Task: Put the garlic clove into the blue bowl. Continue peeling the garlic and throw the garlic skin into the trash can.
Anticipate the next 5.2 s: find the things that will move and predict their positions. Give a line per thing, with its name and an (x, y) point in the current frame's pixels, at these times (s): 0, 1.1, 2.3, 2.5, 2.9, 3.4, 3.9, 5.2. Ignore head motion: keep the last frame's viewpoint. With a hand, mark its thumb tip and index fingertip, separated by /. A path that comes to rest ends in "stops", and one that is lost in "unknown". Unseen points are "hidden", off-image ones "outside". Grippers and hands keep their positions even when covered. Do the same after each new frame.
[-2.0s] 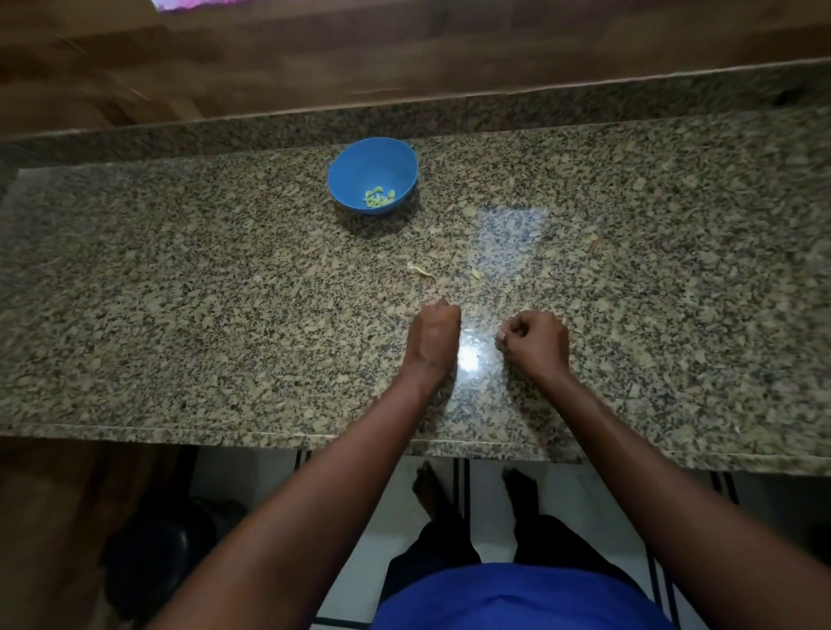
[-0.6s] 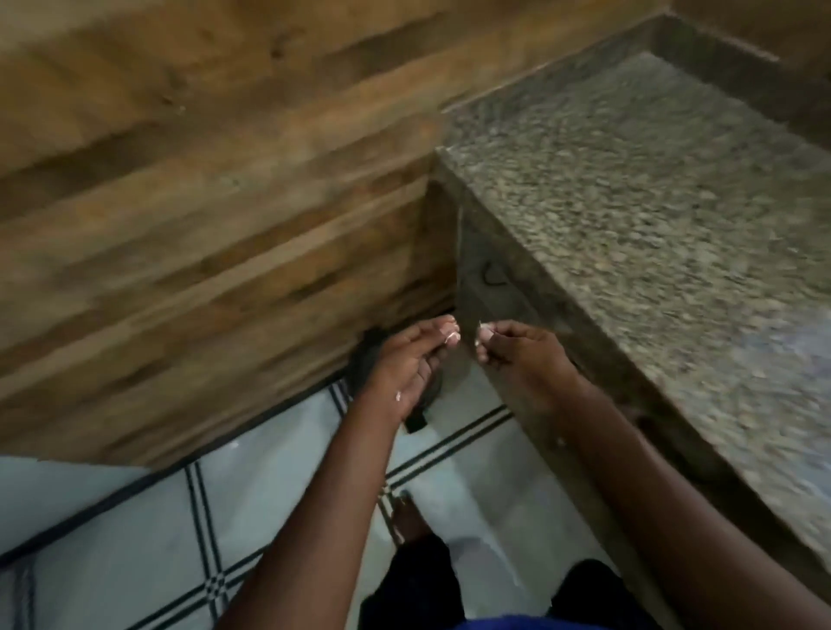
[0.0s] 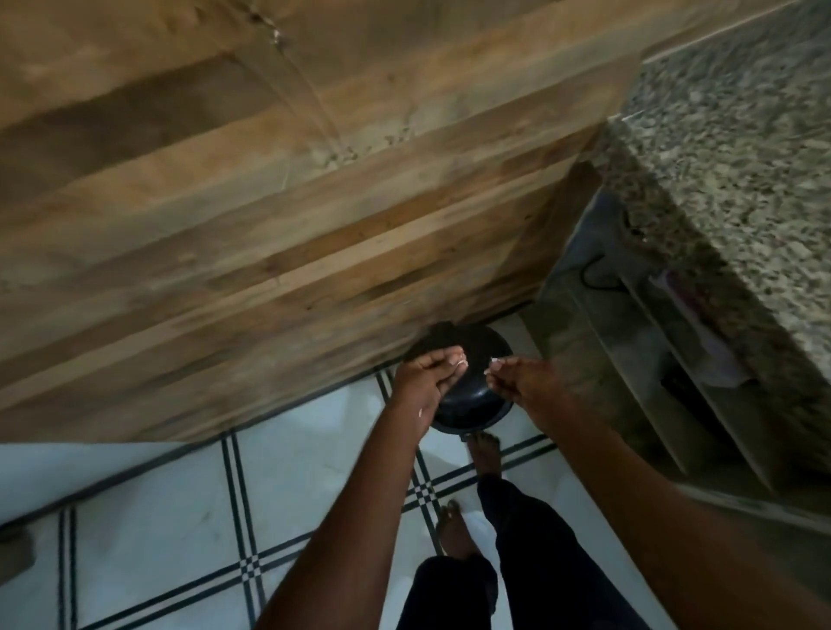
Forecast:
pinch of garlic skin: (493, 365) (474, 371) hidden hidden hidden hidden hidden hidden
left hand: (458, 371)/(461, 358) (451, 365)/(449, 369) outside outside outside outside outside unknown
right hand: (491, 371)/(491, 371) (477, 371)/(482, 372) outside outside outside outside outside unknown

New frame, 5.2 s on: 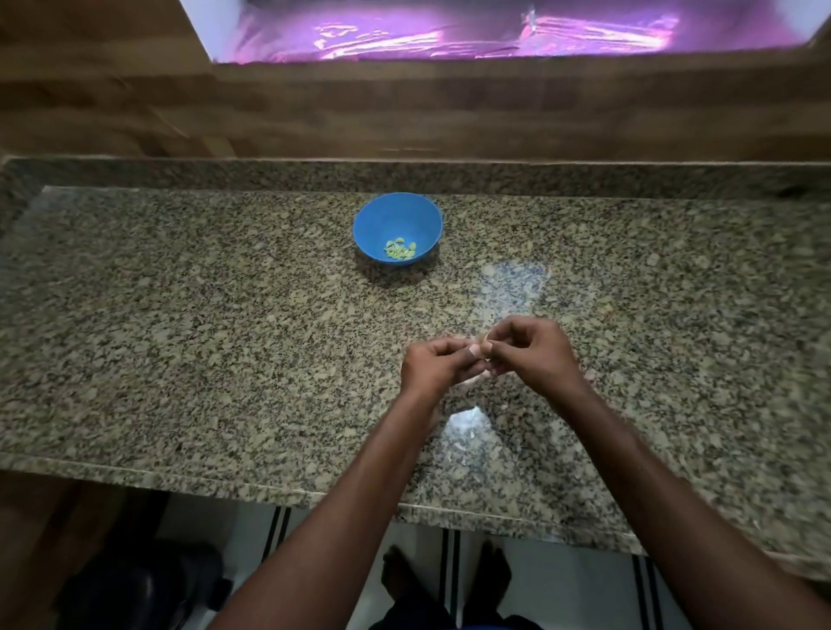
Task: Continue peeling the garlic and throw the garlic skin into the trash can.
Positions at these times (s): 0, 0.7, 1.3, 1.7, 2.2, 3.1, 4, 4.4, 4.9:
slender garlic clove: (483, 346) (507, 355) (499, 377) (505, 384) hidden hidden (500, 376) (493, 388) (505, 380)
thin dry garlic stem: (476, 344) (456, 341) (440, 332) stops
left hand: (482, 354)/(478, 354) (435, 344)/(444, 336) (445, 390)/(435, 355) (455, 397)/(445, 365) (456, 402)/(442, 366) (457, 403)/(442, 367) (467, 385)/(467, 371) (489, 390)/(488, 383) (492, 386)/(495, 378)
right hand: (486, 348)/(491, 346) (517, 355)/(507, 353) (503, 372)/(507, 371) (508, 385)/(509, 382) (498, 375)/(506, 368) (512, 375)/(510, 372) (512, 382)/(510, 380) (499, 393)/(505, 398) (510, 391)/(514, 393)

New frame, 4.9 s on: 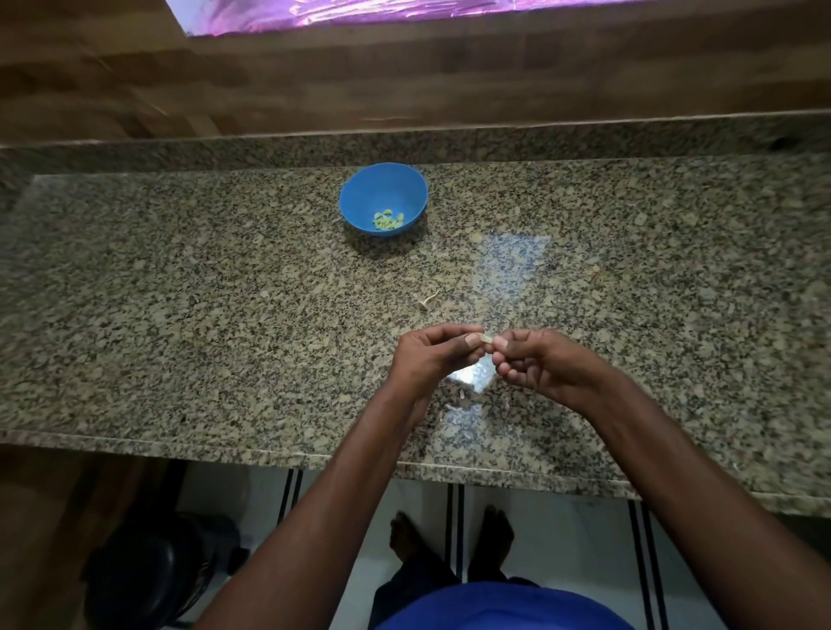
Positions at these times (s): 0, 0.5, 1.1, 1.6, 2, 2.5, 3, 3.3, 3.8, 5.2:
slender garlic clove: (488, 339) (480, 344) (485, 341) (495, 341) (491, 342) (493, 338) (489, 339) (493, 338) (490, 330) (478, 321)
white garlic skin scraps: hidden hidden hidden hidden hidden hidden hidden hidden (504, 330) (513, 366)
left hand: (475, 344)/(478, 337) (470, 350)/(470, 346) (468, 346)/(470, 341) (462, 354)/(458, 349) (472, 335)/(474, 332) (481, 342)/(486, 336) (478, 341)/(480, 340) (480, 340)/(483, 334) (475, 336)/(479, 334) (484, 357)/(490, 355)
right hand: (493, 348)/(497, 350) (486, 348)/(493, 354) (499, 346)/(502, 348) (505, 348)/(509, 345) (504, 348)/(509, 346) (502, 347)/(499, 346) (504, 340)/(509, 346) (505, 350)/(497, 350) (514, 337)/(511, 343) (522, 368)/(520, 365)

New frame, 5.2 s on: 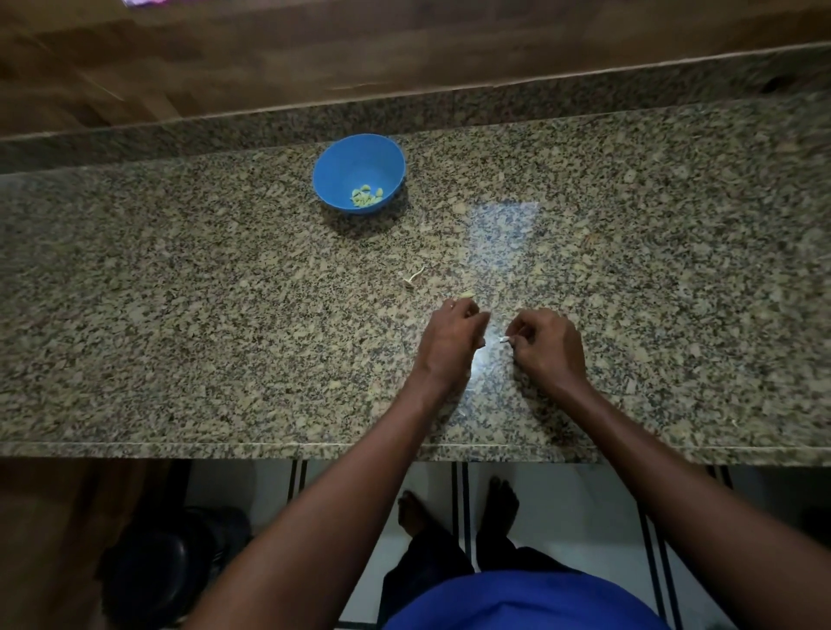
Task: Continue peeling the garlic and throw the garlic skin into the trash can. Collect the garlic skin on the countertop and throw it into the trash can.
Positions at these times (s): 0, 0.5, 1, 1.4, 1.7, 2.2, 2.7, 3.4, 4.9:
thin dry garlic stem: (415, 274) (415, 274) (415, 274) (415, 274) (415, 274) (415, 274) (415, 274) (415, 274) (502, 339)
white garlic skin scraps: (505, 339) (511, 334) (492, 352) (506, 356) (504, 357) (498, 365) (489, 370) (481, 358) (487, 361)
left hand: (475, 332)/(481, 329) (411, 337)/(419, 326) (435, 372)/(441, 380) (488, 389)/(479, 379) (443, 380)/(450, 380) (461, 411)/(457, 412) (418, 371)/(426, 376) (459, 338)/(471, 333) (480, 346)/(486, 342)
right hand: (514, 340)/(512, 337) (508, 337)/(511, 333) (495, 349)/(498, 352) (514, 347)/(505, 348) (506, 350)/(504, 351) (506, 367)/(495, 368) (490, 361)/(495, 368) (495, 339)/(468, 344) (502, 332)/(472, 341)

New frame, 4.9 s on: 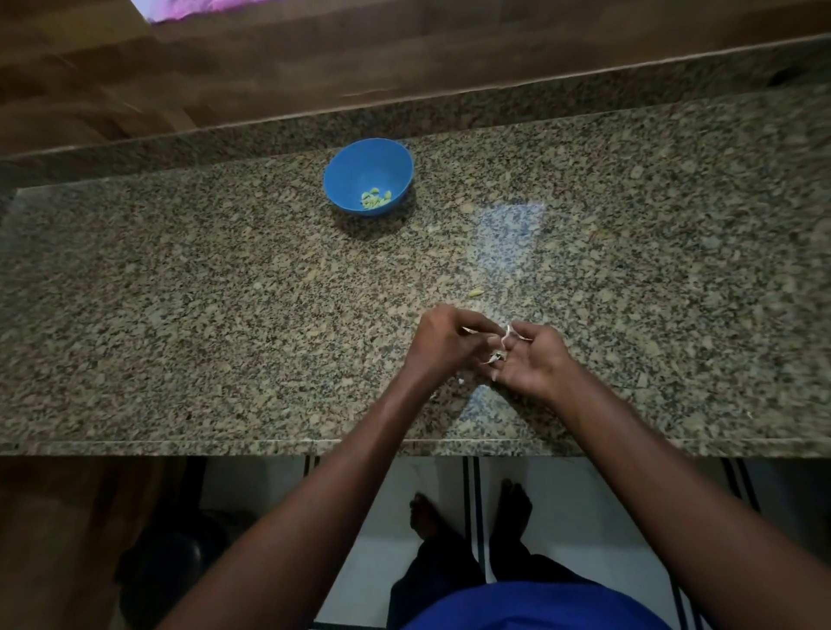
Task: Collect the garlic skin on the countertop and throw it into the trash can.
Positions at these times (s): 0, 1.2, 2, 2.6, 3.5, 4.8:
thin dry garlic stem: (510, 333) (522, 362) (468, 360) (474, 360) (480, 366) (590, 371)
white garlic skin scraps: (496, 356) (519, 368) (468, 373) (474, 375) (479, 380) (584, 386)
left hand: (488, 340)/(495, 336) (514, 353)/(521, 347) (409, 338)/(406, 337) (373, 305)/(372, 285) (440, 304)/(431, 267) (544, 366)/(552, 329)
right hand: (511, 327)/(481, 337) (527, 342)/(504, 342) (474, 352)/(448, 357) (475, 352)/(451, 352) (481, 358)/(457, 360) (586, 363)/(566, 360)

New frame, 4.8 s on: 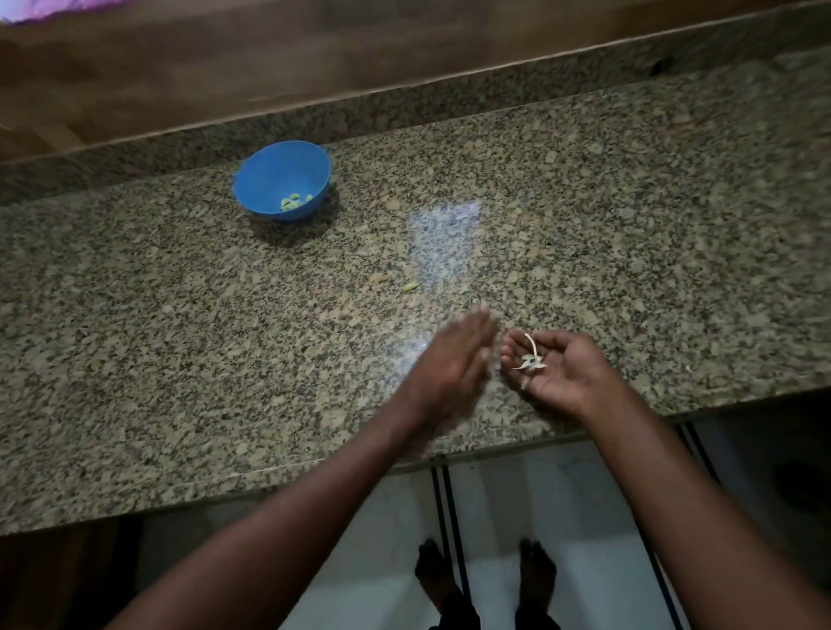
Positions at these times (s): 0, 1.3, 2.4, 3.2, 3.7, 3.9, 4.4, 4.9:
thin dry garlic stem: (532, 346) (522, 406) (461, 479) (421, 480) (423, 477) stops
white garlic skin scraps: (530, 364) (528, 425) (460, 487) (425, 494) (427, 491) stops
left hand: (486, 348)/(490, 310) (454, 423)/(455, 398) (511, 442)/(524, 425) (377, 400)/(396, 379) (375, 425)/(390, 412) (366, 414)/(376, 413) (375, 395)/(378, 378) (400, 416)/(404, 403)
right hand: (528, 339)/(507, 339) (520, 389)/(493, 414) (468, 439)/(441, 454) (420, 468)/(395, 479) (424, 459)/(398, 478) (424, 452)/(397, 475) (428, 457)/(397, 478) (430, 444)/(399, 469)

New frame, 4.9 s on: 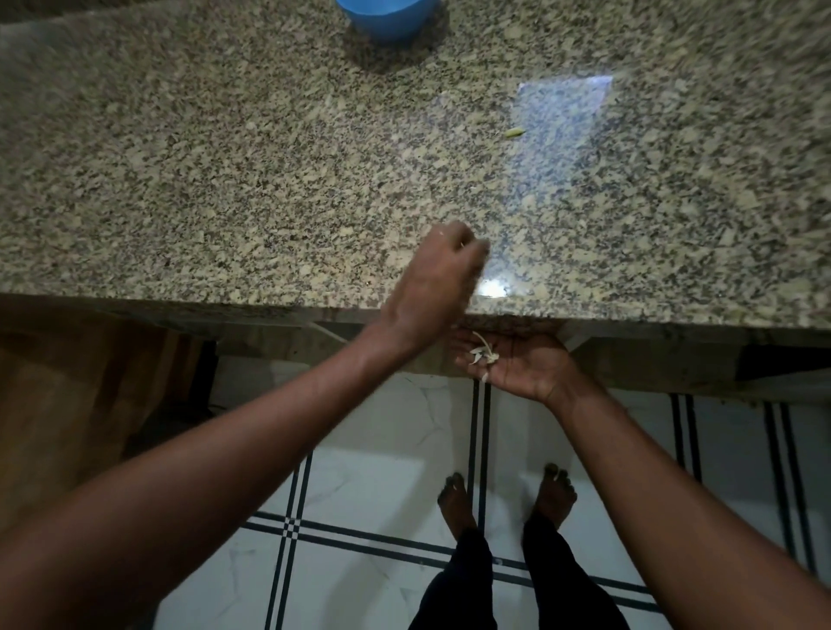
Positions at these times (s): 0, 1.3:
left hand: (472, 267)/(479, 257) (467, 291)/(477, 281)
right hand: (494, 318)/(457, 329) (478, 315)/(441, 334)

